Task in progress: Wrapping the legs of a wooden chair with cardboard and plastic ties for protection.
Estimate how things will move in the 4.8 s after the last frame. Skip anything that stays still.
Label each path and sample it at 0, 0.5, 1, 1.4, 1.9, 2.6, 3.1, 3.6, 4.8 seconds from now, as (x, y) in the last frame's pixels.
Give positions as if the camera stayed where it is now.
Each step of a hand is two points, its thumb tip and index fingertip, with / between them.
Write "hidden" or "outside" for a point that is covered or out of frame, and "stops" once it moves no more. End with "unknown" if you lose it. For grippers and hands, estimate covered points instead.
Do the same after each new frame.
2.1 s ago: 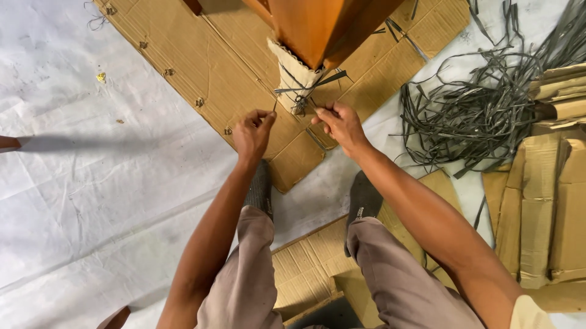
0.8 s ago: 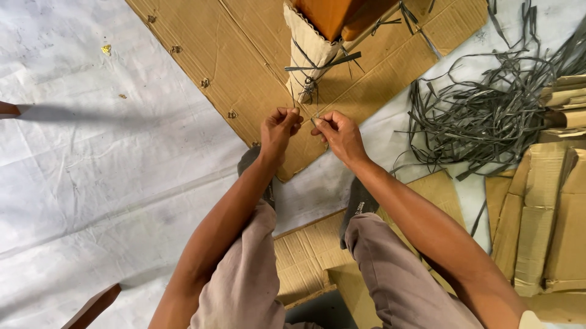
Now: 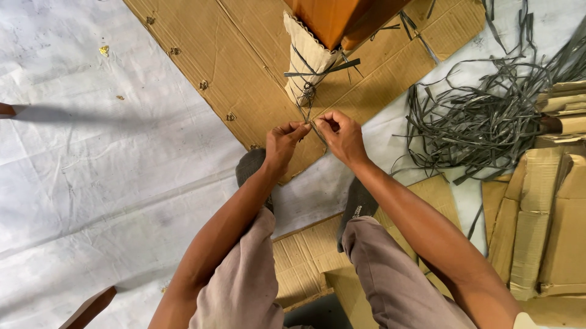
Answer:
dark grey plastic tie: (307, 113) (306, 110) (306, 112) (307, 114) (304, 108) (305, 108) (308, 106) (308, 98) (309, 95)
left hand: (307, 127)/(307, 127) (303, 127)/(306, 122) (306, 132)/(305, 131) (301, 131)/(300, 127) (300, 117)/(304, 112) (301, 119)/(303, 110) (300, 112)/(294, 112) (289, 101)/(284, 105) (287, 98)/(293, 96)
right hand: (316, 122)/(318, 122) (307, 114)/(311, 114) (312, 119)/(311, 114) (316, 121)/(309, 114) (312, 116)/(311, 113) (310, 117)/(311, 114) (322, 107)/(325, 104) (326, 99)/(330, 97) (327, 99)/(321, 102)

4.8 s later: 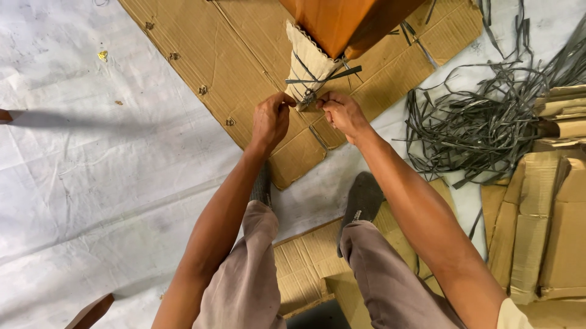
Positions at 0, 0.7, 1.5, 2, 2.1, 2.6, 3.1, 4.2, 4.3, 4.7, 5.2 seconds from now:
left hand: (285, 104)/(291, 102) (310, 121)/(311, 121) (308, 129)/(309, 126) (305, 133)/(306, 127) (306, 131)/(305, 126) (308, 134)/(307, 132) (300, 105)/(295, 98) (311, 115)/(312, 118) (310, 115)/(311, 116) (308, 114)/(310, 113) (306, 117)/(305, 118)
right hand: (325, 105)/(319, 108) (317, 128)/(313, 132) (308, 116)/(313, 115) (303, 120)/(308, 117) (300, 122)/(308, 119) (306, 116)/(310, 117) (316, 110)/(319, 111) (311, 123)/(307, 126) (314, 123)/(310, 123) (316, 115)/(317, 112) (312, 109)/(309, 104)

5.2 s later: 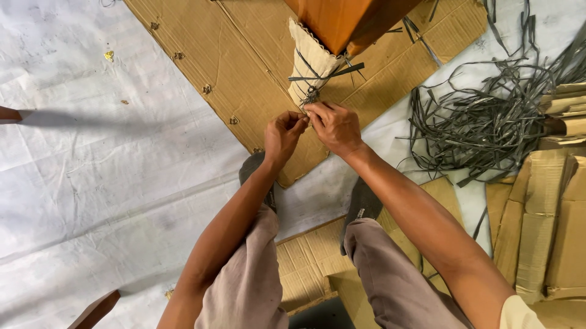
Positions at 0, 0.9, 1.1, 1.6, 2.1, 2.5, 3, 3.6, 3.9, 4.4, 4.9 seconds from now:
dark grey plastic tie: (307, 105) (306, 102) (305, 102) (305, 102) (304, 101) (304, 102) (304, 101) (307, 99) (310, 100) (316, 100) (322, 97)
left hand: (305, 118)/(304, 120) (299, 107)/(303, 109) (300, 108)/(304, 112) (300, 109)/(305, 111) (301, 114)/(301, 108) (300, 110)/(298, 107) (297, 108)/(295, 105) (297, 107)/(296, 105) (298, 107)/(296, 105) (311, 116)/(306, 112) (329, 147)/(328, 143)
right hand: (310, 111)/(307, 106) (310, 109)/(310, 104) (309, 107)/(311, 104) (311, 109)/(309, 104) (308, 110)/(306, 105) (306, 108)/(306, 105) (312, 110)/(313, 108) (309, 101)/(308, 106) (310, 102)/(310, 108) (334, 89)/(328, 90) (364, 125)/(360, 128)

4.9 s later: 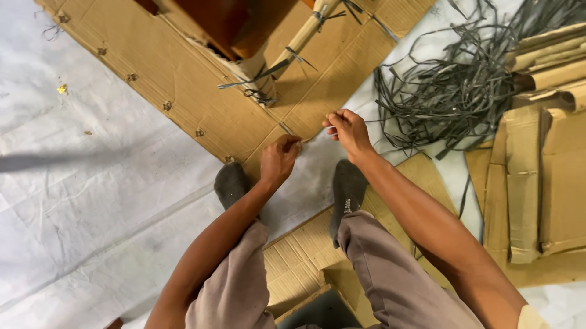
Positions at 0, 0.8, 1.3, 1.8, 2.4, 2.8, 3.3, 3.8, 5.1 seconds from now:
dark grey plastic tie: hidden (379, 129) (369, 131) (344, 137) (298, 140) (342, 98) (280, 105) (279, 110) (273, 111)
left hand: (298, 144)/(298, 139) (303, 150)/(304, 145) (301, 150)/(302, 145) (308, 150)/(308, 138) (258, 132)/(262, 134) (241, 113)/(244, 113) (256, 109)/(260, 98) (256, 101)/(260, 95) (258, 111)/(256, 109)
right hand: (331, 115)/(327, 119) (375, 131)/(376, 123) (367, 132)/(367, 130) (314, 149)/(315, 145) (312, 142)/(318, 143) (339, 102)/(339, 106) (291, 100)/(287, 93) (287, 106)/(286, 106) (294, 109)/(287, 97)

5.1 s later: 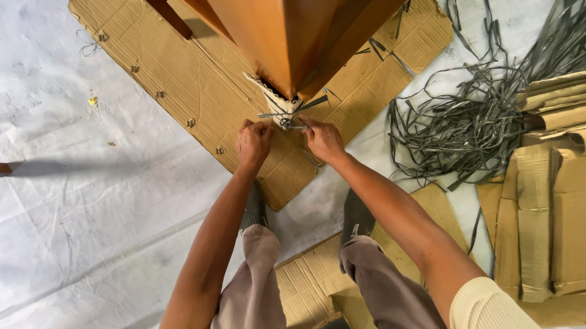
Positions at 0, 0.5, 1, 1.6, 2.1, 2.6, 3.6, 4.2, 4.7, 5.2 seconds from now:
left hand: (271, 127)/(269, 124) (275, 136)/(275, 138) (291, 143)/(290, 146) (290, 144)/(291, 146) (291, 147)/(292, 147) (276, 138)/(274, 137) (282, 129)/(284, 129) (277, 135)/(273, 133) (272, 122)/(268, 122) (269, 118)/(266, 119)
right hand: (307, 127)/(301, 116) (297, 148)/(295, 142) (300, 148)/(301, 147) (296, 157)/(294, 151) (283, 136)/(285, 129) (287, 135)/(283, 132) (287, 129)/(289, 129) (292, 133)/(291, 128) (301, 127)/(301, 125) (304, 125)/(306, 123)

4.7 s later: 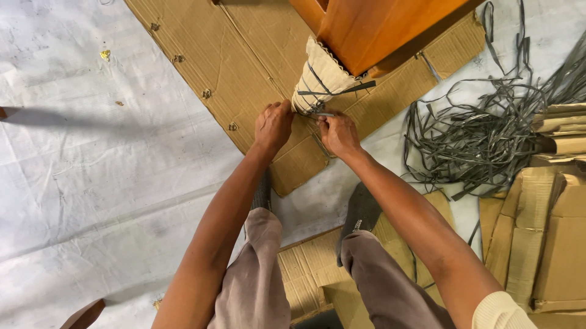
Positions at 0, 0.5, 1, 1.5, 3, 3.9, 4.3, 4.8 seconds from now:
left hand: (292, 113)/(288, 111) (290, 108)/(287, 108) (294, 129)/(302, 113) (300, 127)/(302, 125) (302, 118)/(302, 117) (301, 119)/(303, 113) (300, 117)/(302, 114) (298, 112)/(299, 109)
right hand: (320, 121)/(321, 119) (324, 120)/(325, 119) (323, 124)/(321, 119) (307, 122)/(304, 116) (310, 120)/(308, 119) (307, 121)/(305, 119) (308, 121)/(307, 120) (311, 130)/(317, 130)

